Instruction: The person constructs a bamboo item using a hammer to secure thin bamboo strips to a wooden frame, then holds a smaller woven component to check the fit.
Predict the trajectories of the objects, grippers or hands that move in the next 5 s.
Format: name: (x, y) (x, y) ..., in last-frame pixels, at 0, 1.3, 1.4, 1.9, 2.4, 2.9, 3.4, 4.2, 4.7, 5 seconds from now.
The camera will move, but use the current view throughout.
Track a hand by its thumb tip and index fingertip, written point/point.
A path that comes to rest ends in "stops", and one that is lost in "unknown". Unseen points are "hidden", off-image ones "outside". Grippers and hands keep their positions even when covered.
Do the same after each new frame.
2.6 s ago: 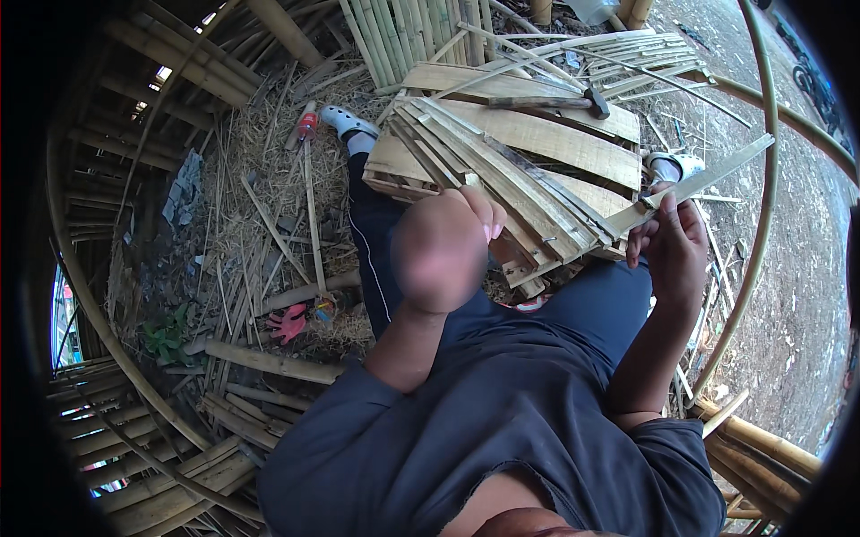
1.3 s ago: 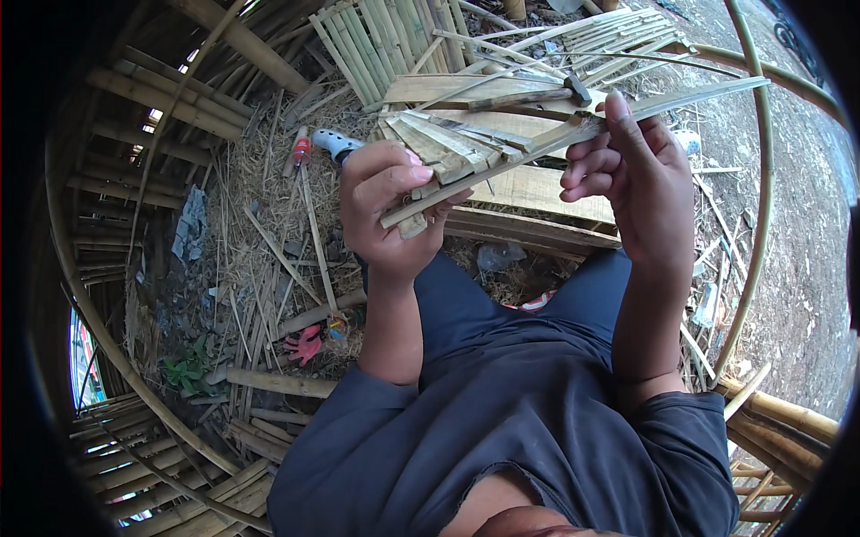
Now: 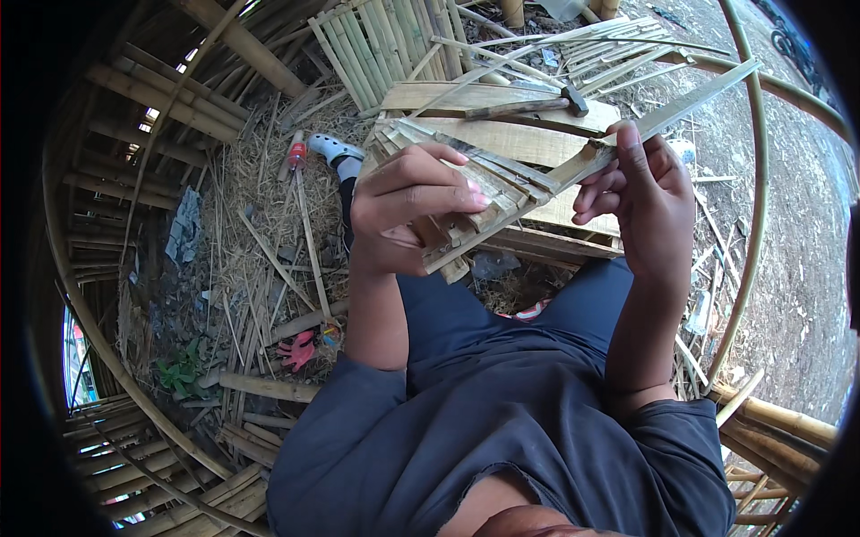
bamboo frame with bunched slats: (477, 175) (482, 167) (486, 167) (497, 166) (471, 157) (438, 164) (441, 220) (427, 215) (392, 140) (382, 135)
left hand: (484, 242)/(476, 199) (518, 215)/(493, 183) (518, 213)/(498, 183) (517, 210)/(503, 185) (510, 207)/(491, 180) (422, 192)/(406, 183) (375, 244)/(372, 236) (400, 229)/(405, 223) (361, 160)/(361, 151) (358, 151)/(361, 145)
right hand: (629, 121)/(607, 144) (539, 224)/(539, 199) (541, 224)/(541, 198) (539, 235)/(541, 202) (532, 236)/(549, 200) (705, 194)/(663, 194) (653, 213)/(656, 204) (639, 227)/(646, 221) (572, 232)/(561, 237) (541, 240)/(530, 252)

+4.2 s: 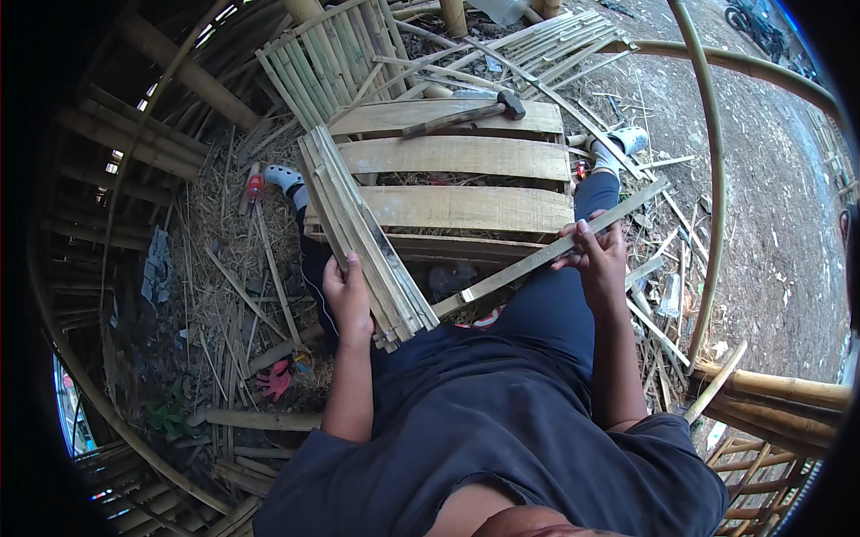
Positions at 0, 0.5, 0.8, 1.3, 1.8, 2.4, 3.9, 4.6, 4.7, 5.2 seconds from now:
bamboo frame with bunched slats: (363, 239) (330, 169) (328, 162) (322, 170) (360, 149) stops
left hand: (349, 253)/(354, 247) (309, 190)/(309, 180) (307, 180)/(311, 174) (296, 184)/(301, 178) (433, 187)/(440, 171) (514, 252)/(523, 234) (510, 247)/(519, 227) (505, 238)/(515, 219) stops
right hand: (582, 222)/(590, 215) (517, 236)/(507, 242) (487, 248)/(479, 260) (528, 277)/(536, 296) (581, 214)/(580, 223) (566, 226)/(567, 234) (559, 239)/(563, 245) stops

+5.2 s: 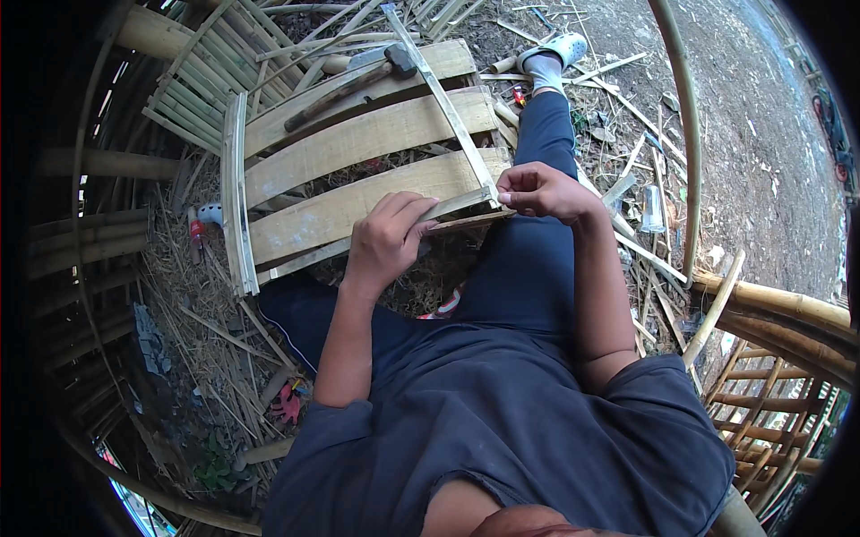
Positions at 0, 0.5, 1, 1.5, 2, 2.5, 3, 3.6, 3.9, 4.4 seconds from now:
left hand: (427, 223)/(432, 200) (433, 217)/(436, 196) (443, 209)/(446, 189) (456, 200)/(458, 184) (456, 199)/(455, 184) stops
right hand: (497, 200)/(504, 204) (498, 194)/(501, 195) (501, 196)/(502, 192) (510, 180)/(513, 173) (497, 178)/(493, 182) (508, 168)/(514, 167) (498, 167)/(506, 178) (496, 170)/(504, 178) (490, 185)/(500, 180) (492, 179)/(499, 179)

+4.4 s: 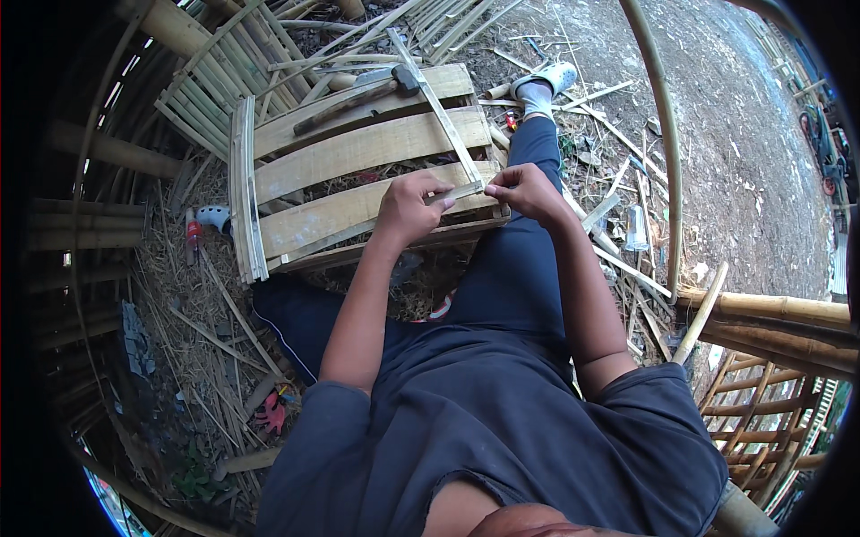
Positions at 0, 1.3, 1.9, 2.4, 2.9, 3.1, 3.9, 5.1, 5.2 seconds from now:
left hand: (450, 202)/(451, 189) (446, 192)/(447, 180) (452, 186)/(453, 171) (452, 173)/(451, 162) (451, 163)/(449, 155) (454, 161)/(452, 154) (446, 164)/(447, 153) (451, 174)/(470, 131) (451, 173)/(470, 130)
right hand: (486, 191)/(492, 192) (487, 189)/(492, 188) (500, 182)/(506, 182) (480, 168)/(488, 162) (485, 161)/(485, 154) (485, 153)/(489, 154) (480, 152)/(482, 163) (484, 159)/(490, 169) (485, 158)/(490, 169)

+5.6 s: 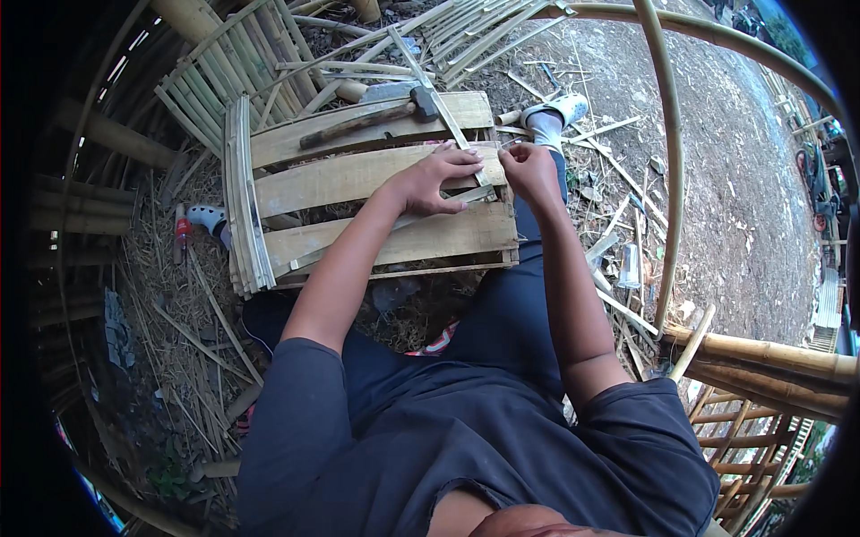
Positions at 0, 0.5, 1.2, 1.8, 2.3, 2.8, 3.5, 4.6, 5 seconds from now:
hammer with wooden handle: (372, 119) (390, 119) (487, 81) (543, 201) (531, 198) (530, 205) (522, 229) (483, 243) (483, 243)
left hand: (461, 207)/(483, 165) (479, 187)/(499, 164) (469, 208)/(487, 166) (464, 206)/(483, 167) (460, 210)/(478, 171) (459, 210)/(478, 175) (461, 214)/(485, 165) (466, 206)/(484, 166) (468, 206)/(487, 167)
right hand: (496, 154)/(504, 156) (375, 115)/(381, 126) (502, 75)/(470, 79) (539, 224)/(558, 237) (532, 219)/(544, 225) (532, 226)/(558, 238) (531, 249)/(558, 250) (481, 197)/(499, 197) (485, 202)/(506, 201)

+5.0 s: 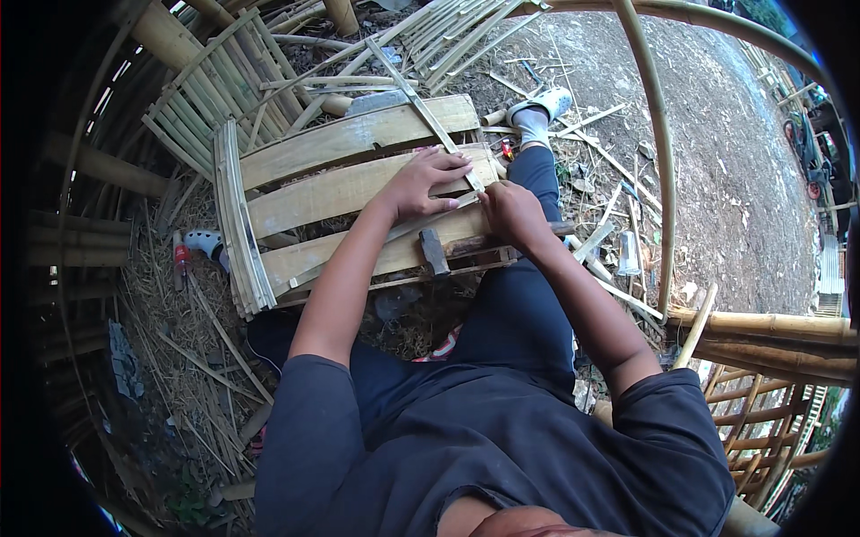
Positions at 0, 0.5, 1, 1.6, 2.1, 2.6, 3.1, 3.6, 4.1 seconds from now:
hammer with wooden handle: (476, 243) (480, 248) (483, 233) (516, 213) (519, 235) (495, 264) (492, 263) (550, 203) (535, 207)
left hand: (457, 209)/(472, 167) (451, 186)/(466, 167) (437, 168)/(459, 159) (442, 163)/(458, 152) (439, 166)/(452, 149) (449, 205)/(454, 191) (444, 198)/(452, 182) (443, 190)/(434, 175) (430, 182)/(425, 167)
right hand: (473, 202)/(494, 200) (523, 258)/(538, 243) (523, 250)/(547, 239) (541, 243)/(572, 247) (545, 264)/(576, 270) (519, 288)/(548, 286) (518, 286)/(547, 286) (563, 247)/(561, 289) (557, 241)/(545, 292)

